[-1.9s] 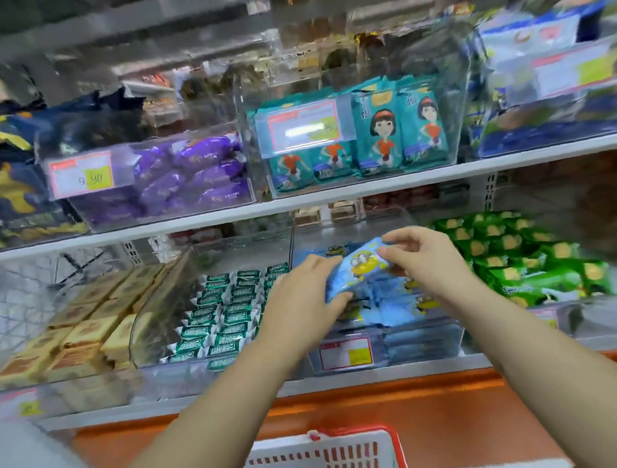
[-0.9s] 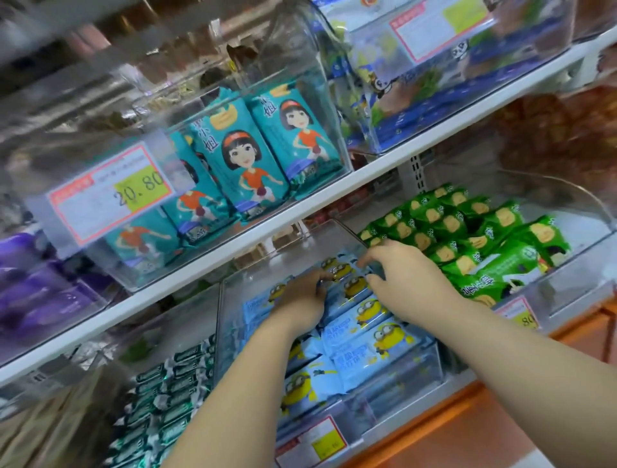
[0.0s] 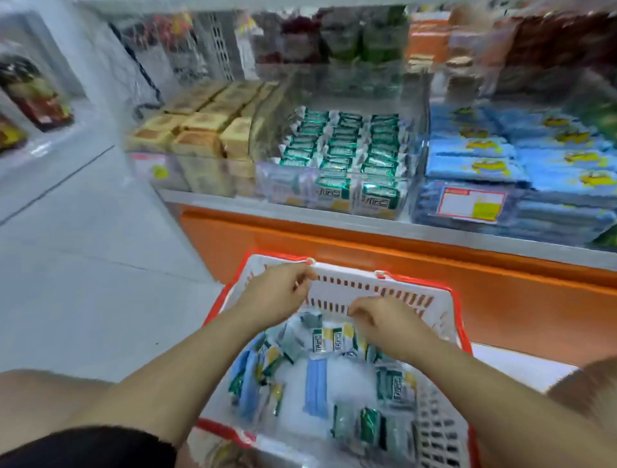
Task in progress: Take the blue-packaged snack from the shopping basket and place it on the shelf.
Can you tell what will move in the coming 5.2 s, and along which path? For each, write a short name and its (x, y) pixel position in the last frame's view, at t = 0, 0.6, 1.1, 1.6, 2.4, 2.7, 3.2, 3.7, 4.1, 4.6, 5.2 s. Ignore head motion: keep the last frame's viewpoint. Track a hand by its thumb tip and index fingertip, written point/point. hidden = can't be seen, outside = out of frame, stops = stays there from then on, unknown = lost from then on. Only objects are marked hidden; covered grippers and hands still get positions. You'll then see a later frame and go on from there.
blue Minion snack pack: (316, 386) (316, 386) (319, 386) (326, 332) (451, 164) (456, 150) (452, 112) (436, 110) (428, 122) (442, 117) (442, 117)
left hand: (306, 281)/(315, 280) (310, 390)/(305, 377) (323, 400)/(304, 375) (326, 341)/(335, 328) (443, 224)/(430, 174) (419, 176)/(431, 164) (422, 104)/(423, 104) (414, 120)/(419, 107) (412, 122)/(414, 108) (409, 134)/(411, 111) (266, 338)/(271, 330)
right hand: (359, 317)/(350, 319) (359, 390)/(360, 385) (354, 383)/(353, 380) (342, 333)/(338, 333) (424, 176)/(415, 187) (441, 170)/(427, 189) (460, 139)/(470, 97) (455, 125)/(450, 98) (446, 130)/(430, 129) (441, 140)/(426, 135) (337, 330)/(332, 336)

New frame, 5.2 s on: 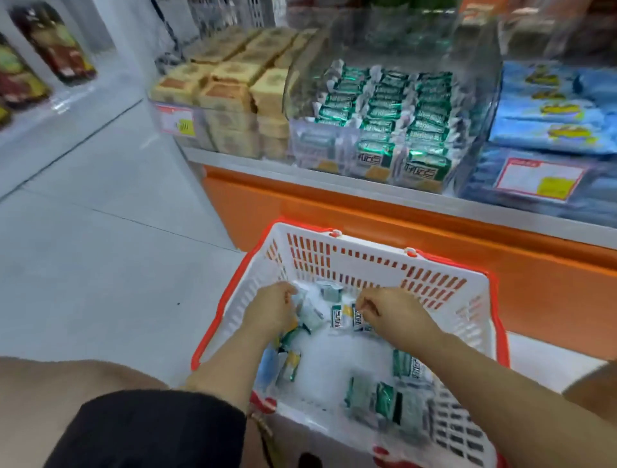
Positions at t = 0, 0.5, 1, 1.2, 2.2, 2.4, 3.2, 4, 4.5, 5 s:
blue Minion snack pack: (267, 370) (280, 353) (359, 301) (398, 308) (584, 55) (550, 53) (515, 65) (527, 77) stops
blue Minion snack pack: hidden (266, 321) hidden hidden hidden hidden hidden (272, 301) (282, 314) (364, 272)
left hand: (289, 306)/(294, 298) (283, 350)/(286, 347) (358, 289)/(357, 257) (405, 280)/(408, 241) (504, 78)/(506, 51) (488, 88)/(494, 76) (490, 89)/(491, 74) (271, 329)/(266, 335) (275, 337)/(278, 330) (364, 270)/(365, 255)
right hand: (365, 305)/(359, 311) (356, 313)/(348, 315) (383, 306)/(359, 265) (414, 301)/(385, 255) (580, 89)/(591, 57) (572, 66)/(562, 41) (508, 90)/(500, 79) (363, 303)/(359, 286) (368, 309)/(362, 293) (379, 294)/(360, 237)

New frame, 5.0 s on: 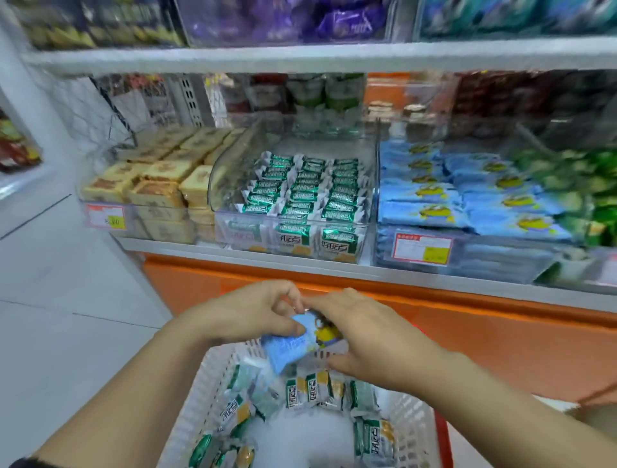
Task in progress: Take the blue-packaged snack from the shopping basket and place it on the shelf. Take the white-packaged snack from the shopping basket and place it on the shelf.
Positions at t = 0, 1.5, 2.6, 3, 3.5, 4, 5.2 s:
blue Minion snack pack: (299, 340) (473, 142) (486, 137) stops
white and green biscuit packet: (318, 387) (318, 387) (318, 387) (318, 387) (319, 371) (311, 353) (243, 190)
left hand: (304, 333)/(304, 317) (388, 163)/(401, 140) (289, 316)/(302, 309) (261, 400)/(270, 393) (256, 413)/(267, 389) (286, 367)/(293, 354) (229, 232)/(228, 185)
right hand: (319, 358)/(295, 300) (497, 146)/(484, 133) (347, 333)/(338, 330) (336, 386)/(336, 377) (326, 388)/(332, 364) (315, 364)/(319, 346) (261, 199)/(259, 182)

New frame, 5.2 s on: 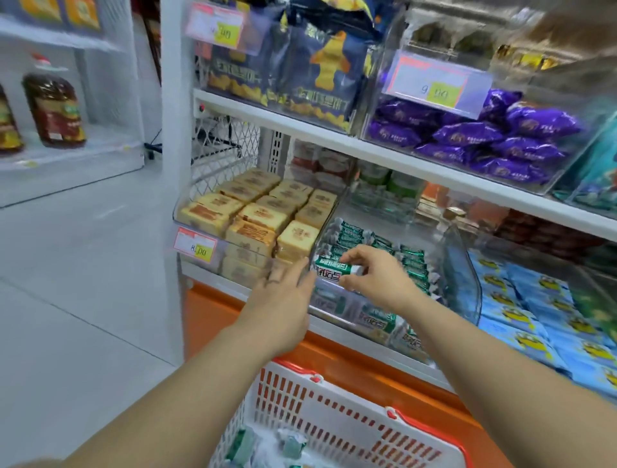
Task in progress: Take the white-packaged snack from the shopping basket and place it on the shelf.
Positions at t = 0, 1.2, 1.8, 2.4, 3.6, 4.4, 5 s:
white and green biscuit packet: outside outside outside outside (363, 241) (335, 256) (333, 260)
left hand: (305, 307)/(315, 261) (330, 333)/(350, 312) outside (320, 467)/(325, 452) (322, 314)/(335, 261) (310, 320)/(323, 263) (311, 315)/(326, 261)
right hand: (339, 281)/(340, 264) (375, 363)/(369, 360) outside outside (361, 255)/(371, 231) (339, 285)/(331, 247) (346, 266)/(331, 249)

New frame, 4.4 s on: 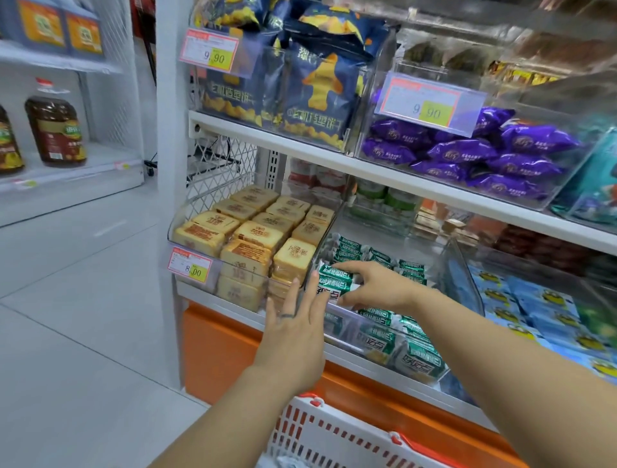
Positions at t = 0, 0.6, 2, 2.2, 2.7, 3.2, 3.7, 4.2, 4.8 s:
white and green biscuit packet: outside outside outside outside outside outside (414, 393) (368, 259) (333, 269)
left hand: (310, 341)/(323, 282) (311, 335)/(326, 280) outside outside outside outside (349, 380)/(362, 351) (342, 335)/(352, 283) (325, 342)/(344, 286)
right hand: (340, 305)/(331, 265) (347, 284)/(331, 267) outside outside outside outside (394, 418)/(391, 366) (369, 273)/(372, 246) (342, 280)/(324, 260)

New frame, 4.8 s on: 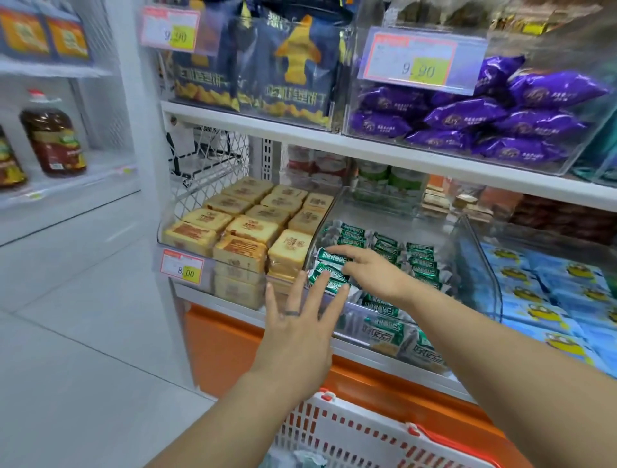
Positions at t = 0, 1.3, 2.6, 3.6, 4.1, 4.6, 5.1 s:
white and green biscuit packet: (333, 259) hidden (373, 262) stops
white and green biscuit packet: hidden outside (443, 424) (380, 301) (387, 297) stops
left hand: (328, 337)/(344, 277) outside (425, 432)/(426, 403) (365, 298)/(372, 275) (373, 298)/(384, 267) (372, 302)/(382, 281) (379, 302)/(390, 275)
right hand: (344, 270)/(324, 249) outside (442, 439)/(435, 404) (398, 304)/(378, 281) (390, 316)/(388, 264) (396, 313)/(386, 294) (396, 317)/(395, 272)

